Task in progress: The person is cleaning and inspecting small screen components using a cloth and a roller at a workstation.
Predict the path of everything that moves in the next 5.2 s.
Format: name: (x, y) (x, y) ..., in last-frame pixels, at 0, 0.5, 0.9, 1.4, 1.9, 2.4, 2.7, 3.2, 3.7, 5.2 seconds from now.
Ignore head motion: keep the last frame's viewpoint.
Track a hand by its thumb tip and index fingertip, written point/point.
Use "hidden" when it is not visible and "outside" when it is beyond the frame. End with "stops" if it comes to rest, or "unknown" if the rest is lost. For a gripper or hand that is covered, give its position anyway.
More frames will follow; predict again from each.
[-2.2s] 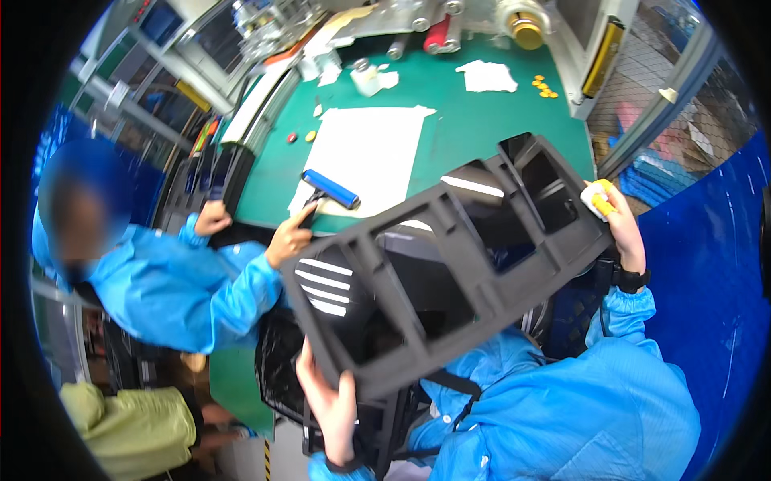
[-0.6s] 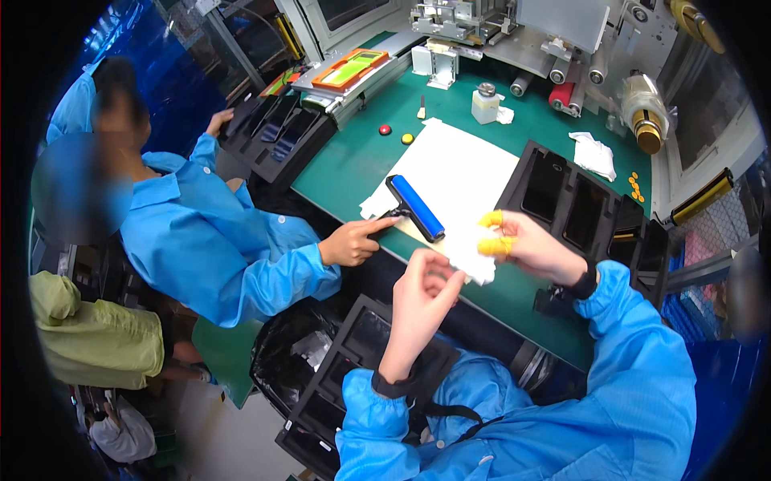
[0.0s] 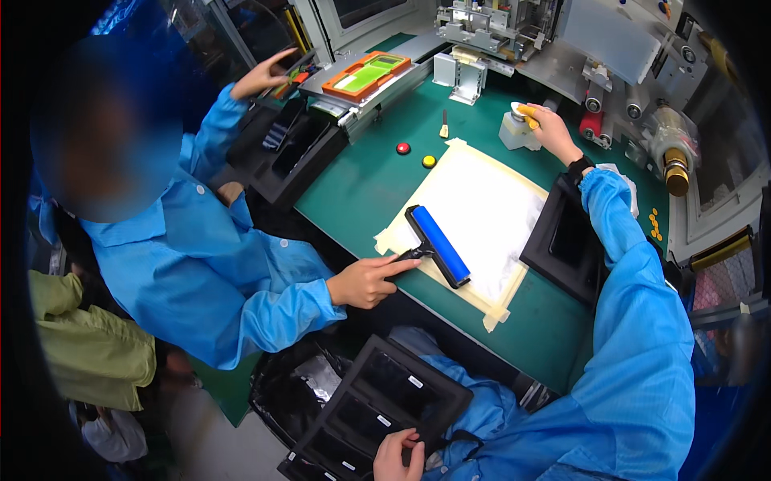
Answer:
black foam tray: (367, 415) (360, 430) (369, 421) (369, 421) (369, 421) (369, 421) (369, 421) (369, 421) (368, 421) (361, 428)
white wiping cloth: (520, 112) (552, 162) (485, 383) (465, 399) hidden hidden hidden hidden hidden hidden
phone screen panel: (401, 382) (401, 382) (403, 369) (390, 366) (387, 366) (386, 363) (379, 380) stops
phone screen panel: (367, 421) (367, 421) (367, 421) (362, 418) (350, 419) stops
phone screen panel: (337, 455) (337, 455) (337, 455) (337, 455) (336, 452) (321, 443) (329, 447) stops
phone screen panel: hidden (322, 479) (322, 479) (322, 479) (322, 479) (322, 479) (314, 469) (300, 473) (308, 473) (308, 473)
clear protective films: hidden hidden hidden hidden hidden hidden hidden hidden outside (372, 406)
left hand: (422, 444)/(416, 431) (430, 446)/(420, 437) (417, 373)/(390, 372) (395, 396)/(341, 404) (366, 417)/(326, 431) (341, 432)/(309, 440) (338, 458)/(307, 465) (327, 467)/(307, 468) outside (402, 439)/(388, 431)
right hand: (532, 120)/(521, 107) (562, 152)/(547, 150) (480, 374)/(472, 380) (451, 388)/(450, 400) (407, 381)/(393, 355) (408, 386)/(397, 351) (395, 400)/(382, 369) (320, 448)/(312, 437) outside (353, 379)/(354, 371)

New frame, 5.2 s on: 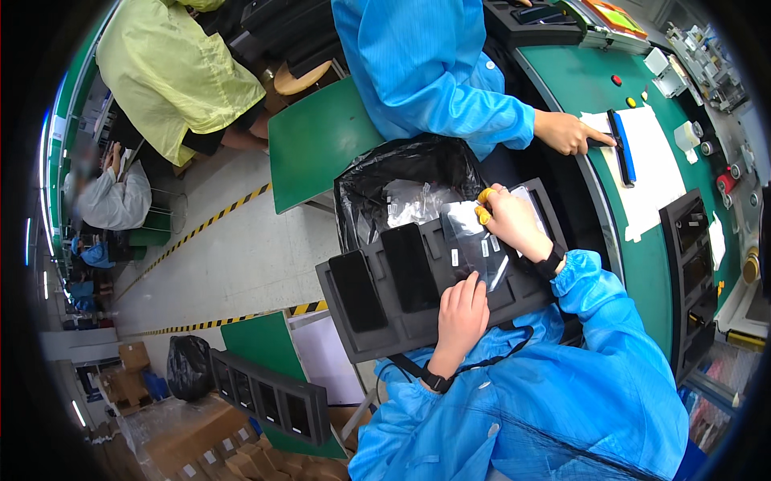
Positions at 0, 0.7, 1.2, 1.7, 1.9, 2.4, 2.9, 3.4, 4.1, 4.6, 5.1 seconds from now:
white wiping cloth: hidden hidden hidden hidden hidden hidden hidden (555, 215) (526, 177) (514, 179) (520, 182)
phone screen panel: (525, 210) (525, 210) (525, 210) (519, 229) (521, 227) (519, 228) (520, 226) (528, 229) (520, 224) stops
clear protective films: (478, 250) (523, 232) (519, 272) (428, 170) hidden hidden hidden hidden hidden hidden hidden
left hand: (484, 301)/(482, 283) (522, 294)/(524, 276) (527, 285)/(511, 257) (416, 190)/(408, 175) (478, 237)/(474, 221) (510, 254)/(497, 232) (516, 256)/(496, 227) (526, 266)/(511, 238) (519, 311)/(522, 303) stops
right hand: (483, 211)/(487, 206) (530, 194)/(532, 187) (549, 288)/(546, 276) (540, 234)/(547, 217) (526, 232)/(540, 215) (534, 229)/(535, 212) (534, 229)/(535, 212) (559, 223)/(557, 196) (533, 190)/(528, 180) (527, 190)/(521, 181) (532, 195)/(524, 186)

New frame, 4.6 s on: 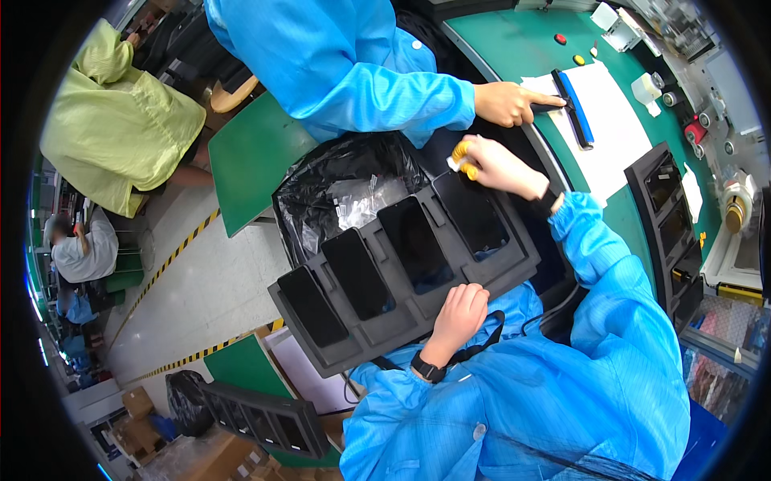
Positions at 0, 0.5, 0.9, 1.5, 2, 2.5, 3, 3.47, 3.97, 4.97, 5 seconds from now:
black foam tray: (395, 271) (395, 269) (395, 270) (396, 273) (391, 275) (391, 279) (390, 283) (385, 288) stops
white wiping cloth: (455, 162) (462, 164) (428, 177) (438, 203) (406, 209) (387, 220) (374, 252) (342, 237) (326, 303) (304, 289) (313, 309)
left hand: (485, 303)/(486, 294) (485, 304)/(486, 296) (486, 303)/(484, 298) (462, 317)/(463, 308) (450, 319)/(452, 315) unknown
right hand: (471, 171)/(464, 163) (479, 176)/(467, 167) (446, 190)/(441, 182) (453, 211)/(441, 202) (424, 218)/(412, 212) (406, 231)/(397, 224) (395, 262)/(381, 256) (358, 245)/(348, 242) (338, 289)/(328, 289) (313, 275)/(307, 272) (321, 296)/(316, 294)

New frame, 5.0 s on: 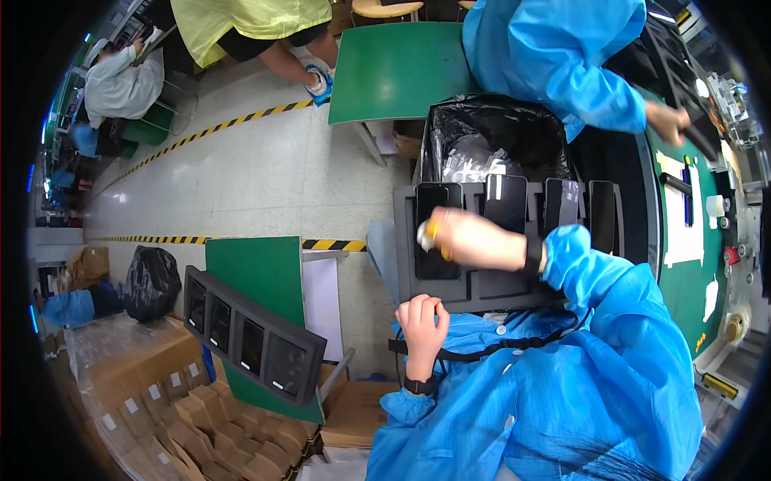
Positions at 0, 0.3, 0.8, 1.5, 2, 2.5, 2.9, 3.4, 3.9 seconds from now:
black foam tray: (520, 244) (520, 244) (527, 244) (595, 279) (676, 322) (694, 313) stops
white wiping cloth: (425, 236) (415, 231) (615, 200) (645, 319) (654, 393) (669, 377) (564, 264) (583, 241) (521, 267)
phone screen panel: hidden hidden hidden hidden (540, 238) (540, 238) (562, 239) (572, 231) (592, 232)
phone screen panel: hidden hidden hidden hidden (479, 238) (479, 238) (510, 236) (533, 231) (551, 230)
left hand: (437, 306)/(437, 302) (440, 306)/(439, 302) (413, 297)/(401, 282) (425, 307)/(422, 266) (678, 239)/(684, 228) (650, 278)/(657, 265) (530, 270)/(511, 243) (528, 241)/(516, 217) (316, 424)/(294, 417)
right hand: (444, 226)/(440, 222) (436, 243)/(428, 236) (619, 206)/(617, 191) (646, 324)/(652, 306) (657, 394)/(658, 389) (677, 373)/(677, 359) (569, 275)/(567, 261) (588, 247)/(586, 233) (527, 271)/(519, 258)

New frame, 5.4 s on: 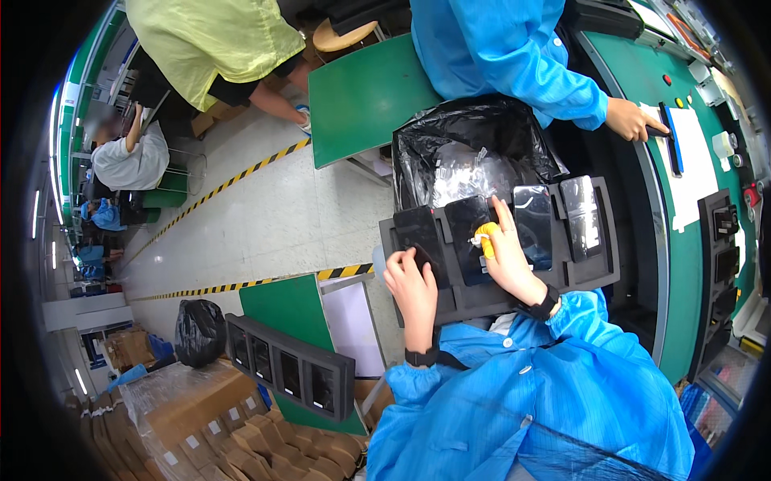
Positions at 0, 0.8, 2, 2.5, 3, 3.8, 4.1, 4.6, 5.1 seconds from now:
black foam tray: (504, 250) (504, 250) (501, 249) (504, 248) (510, 250) (533, 242) (533, 242) (508, 245) (506, 246)
white wiping cloth: (479, 238) hidden hidden hidden hidden (639, 254) (605, 216) (583, 213) (582, 200)
clear protective films: hidden (420, 320) (525, 229) (525, 229) (580, 217) (526, 162) (489, 165) hidden hidden
left hand: (427, 267)/(413, 251) (439, 310)/(421, 304) (548, 288)/(545, 287) (533, 282)/(533, 269) (579, 291)/(585, 278) (525, 199)/(522, 190) (524, 209)/(524, 194) (557, 302)/(561, 285) (558, 304)/(561, 290)
right hand: (493, 238)/(485, 224) (439, 305)/(436, 294) (542, 202)/(546, 196) (542, 207)/(540, 201) (591, 182)/(592, 172) (637, 260)/(630, 231) (603, 219)/(607, 198) (586, 218)/(583, 210) (588, 201)/(583, 193)

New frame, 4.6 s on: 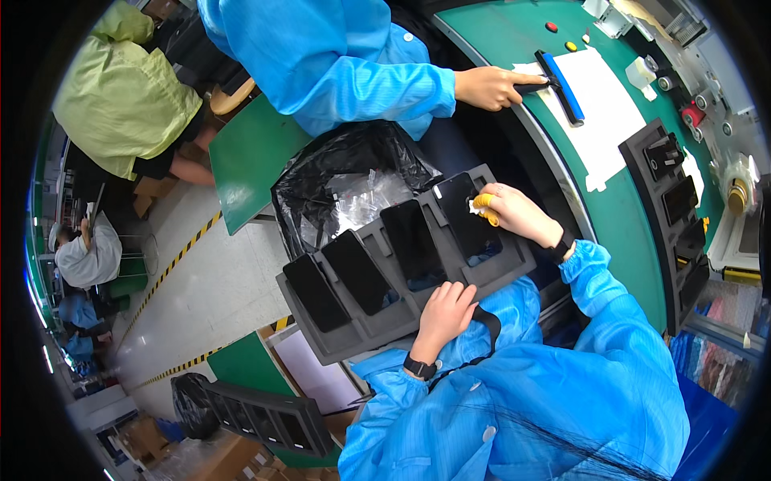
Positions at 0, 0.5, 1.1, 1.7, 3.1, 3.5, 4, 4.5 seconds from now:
white wiping cloth: (478, 207) (471, 194) (466, 155) (475, 158) (472, 197) (468, 260) (493, 243) (503, 257)
right hand: (483, 211)/(477, 204) (480, 193)/(471, 187) (476, 166)/(469, 157) (484, 162)/(479, 154) (482, 201)/(476, 194) (480, 265)/(473, 258) (504, 240)/(496, 237) (513, 255)/(505, 251)

